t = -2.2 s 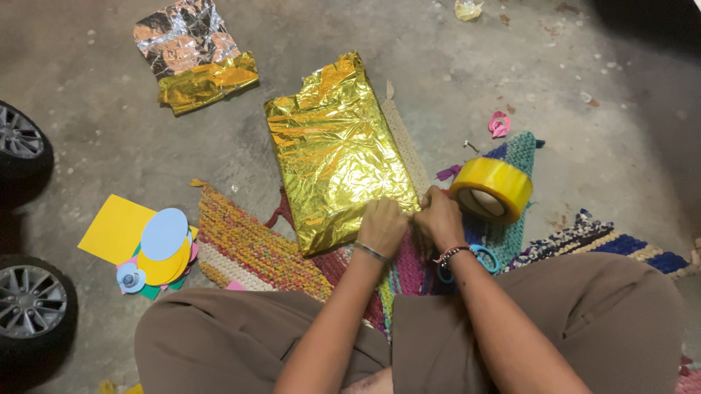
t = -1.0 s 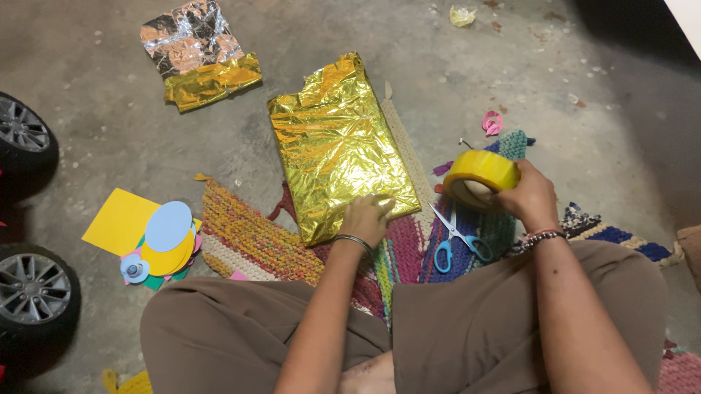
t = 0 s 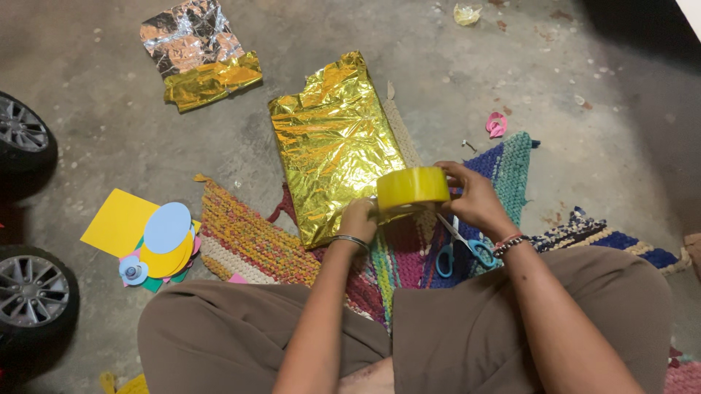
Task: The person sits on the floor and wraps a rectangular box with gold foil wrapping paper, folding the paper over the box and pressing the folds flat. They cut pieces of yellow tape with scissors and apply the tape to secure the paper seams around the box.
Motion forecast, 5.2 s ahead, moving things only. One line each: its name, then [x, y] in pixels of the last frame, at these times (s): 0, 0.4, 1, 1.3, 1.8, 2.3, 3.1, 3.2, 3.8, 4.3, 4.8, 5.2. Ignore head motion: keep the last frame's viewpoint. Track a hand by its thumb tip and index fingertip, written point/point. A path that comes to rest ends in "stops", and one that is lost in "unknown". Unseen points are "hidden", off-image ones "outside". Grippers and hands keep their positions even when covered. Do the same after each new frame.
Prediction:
left hand: [371, 217]/[377, 213] [364, 196]/[363, 185] [383, 194]/[383, 182] [383, 177]/[387, 168] [394, 186]/[395, 171] [397, 192]/[391, 174] [400, 177]/[390, 185] [397, 175]/[393, 187] [408, 194]/[398, 175] [388, 170]/[379, 175] [395, 182]/[388, 176] [402, 178]/[399, 173]
right hand: [434, 206]/[436, 166] [428, 206]/[431, 166] [426, 208]/[424, 168] [422, 209]/[425, 169] [427, 208]/[424, 168] [433, 207]/[425, 168] [433, 208]/[422, 169] [427, 211]/[422, 170] [412, 215]/[415, 173] stops

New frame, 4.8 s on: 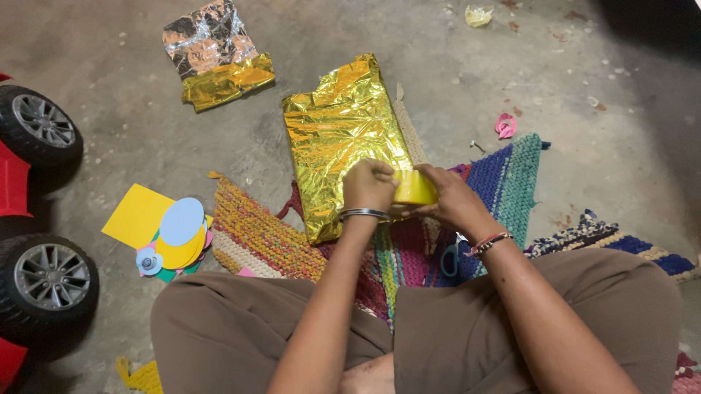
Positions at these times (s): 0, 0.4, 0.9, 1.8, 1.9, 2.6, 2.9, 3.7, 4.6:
blue-handled scissors: [459, 244] [459, 244] [459, 244] [456, 233] [457, 233] [460, 202] [451, 203] [404, 236] [391, 225]
left hand: [397, 179]/[390, 173] [404, 174]/[402, 170] [378, 177]/[379, 172] [373, 175]/[373, 171] [373, 175]/[374, 169] [375, 174]/[375, 167] [380, 177]/[377, 165] stops
right hand: [409, 214]/[417, 169] [410, 214]/[415, 169] [431, 213]/[439, 167] [446, 250]/[472, 237] [453, 257]/[473, 243] [472, 210]/[467, 228] [456, 215]/[439, 227] [416, 244]/[403, 274] [390, 242]/[380, 251]

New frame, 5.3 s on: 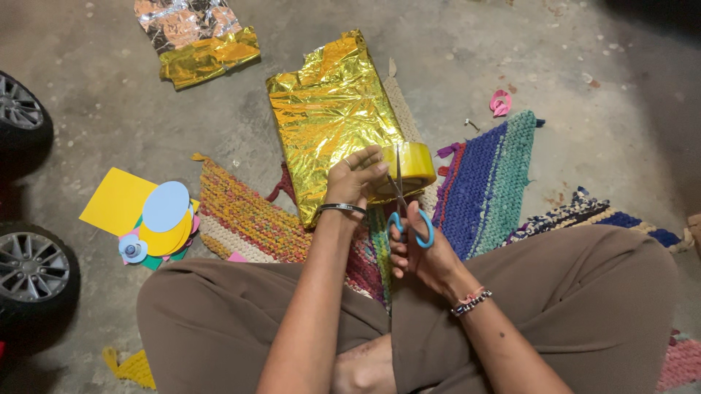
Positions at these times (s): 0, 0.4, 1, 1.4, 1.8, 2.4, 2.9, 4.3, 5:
blue-handled scissors: [403, 204] [405, 200] [404, 197] [404, 198] [405, 197] [405, 196] [402, 195] [402, 188] [401, 186]
right hand: [417, 204]/[399, 240] [420, 199]/[402, 236] [417, 198]/[409, 233] [415, 197]/[412, 234] [418, 195]/[407, 234] [417, 194]/[403, 233] [411, 194]/[407, 232] [410, 184]/[407, 223] [415, 182]/[401, 222]

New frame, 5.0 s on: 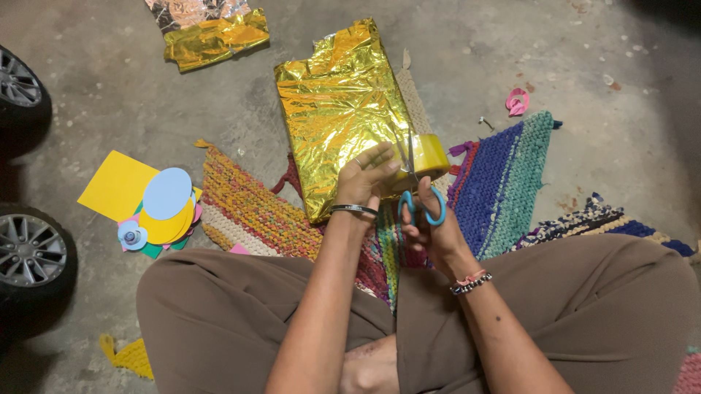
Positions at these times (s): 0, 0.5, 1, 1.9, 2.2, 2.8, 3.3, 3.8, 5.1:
yellow tape roll: [419, 160] [419, 158] [419, 156] [421, 154] [423, 154] [423, 156] [430, 156] [426, 156] outside
blue-handled scissors: [414, 183] [413, 180] [413, 178] [414, 178] [415, 178] [416, 180] [414, 181] [412, 182] [463, 241]
left hand: [394, 164]/[388, 146] [393, 166]/[387, 147] [393, 164]/[388, 146] [396, 167]/[391, 150] [397, 167]/[392, 149] [395, 146]/[394, 153] [392, 144]/[393, 149] [386, 143]/[386, 150] [384, 154]/[388, 158]
right hand: [429, 180]/[412, 220] [428, 176]/[413, 217] [429, 174]/[411, 216] [431, 173]/[415, 214] [433, 172]/[417, 214] [436, 172]/[413, 215] [433, 175]/[414, 219] [424, 177]/[419, 216] [473, 252]/[478, 238]

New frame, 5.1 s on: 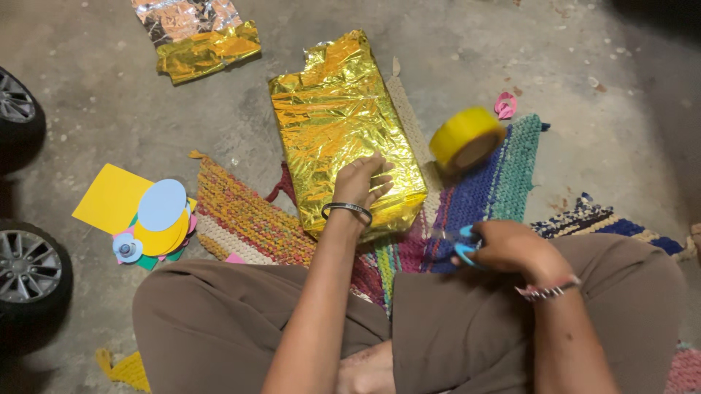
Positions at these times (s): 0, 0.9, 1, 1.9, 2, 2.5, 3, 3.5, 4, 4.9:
box wrapped in gold foil: [345, 136] [345, 136] [345, 136] [345, 136] [345, 136] [345, 136] [353, 124] [357, 123] [354, 123] [367, 117]
left hand: [377, 158]/[381, 162] [384, 167]/[384, 174] [383, 170]/[383, 178] [387, 190]/[386, 202] [391, 194]/[390, 203] [399, 198]/[392, 208] [403, 201]/[397, 215] [400, 202]/[404, 217] [400, 196]/[400, 213] [398, 184]/[392, 192]
right hand: [467, 253]/[472, 239] [455, 203]/[449, 197] [450, 200]/[440, 194] [434, 231]/[431, 224] [432, 237]/[427, 230] [448, 223]/[448, 216] [442, 211]/[435, 206] [436, 225]/[426, 218] [432, 229]/[427, 219] [426, 227]/[414, 208]

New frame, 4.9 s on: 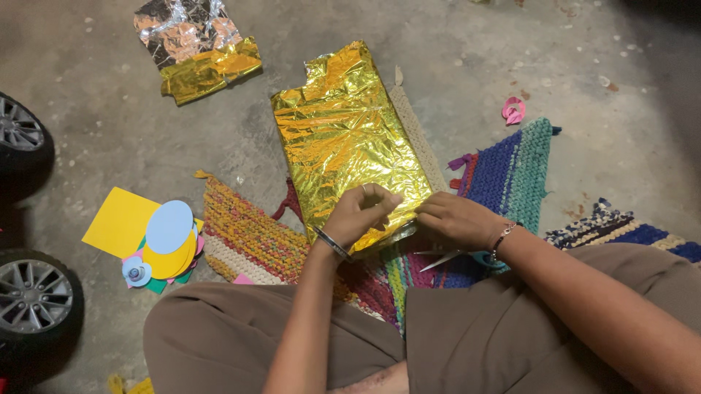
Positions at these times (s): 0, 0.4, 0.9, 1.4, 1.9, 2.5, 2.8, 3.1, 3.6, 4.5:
box wrapped in gold foil: [350, 150] [350, 149] [347, 147] [348, 148] [347, 148] [345, 145] [344, 141] [344, 136] stops
left hand: [399, 198]/[393, 206] [409, 221]/[404, 201] [401, 208]/[400, 204] [406, 235]/[411, 230] [407, 230]/[407, 230] [395, 202]/[393, 201] [389, 194]/[389, 190] [385, 193]/[383, 192] [382, 187]/[380, 188] [390, 179]/[385, 178]
right hand: [430, 239]/[417, 220] [424, 232]/[421, 216] [449, 205]/[442, 189] [430, 217]/[423, 210] [430, 219]/[425, 210] [431, 210]/[427, 201] [424, 204]/[426, 197] [423, 207]/[427, 195] [423, 204]/[428, 197] [424, 196]/[430, 195]

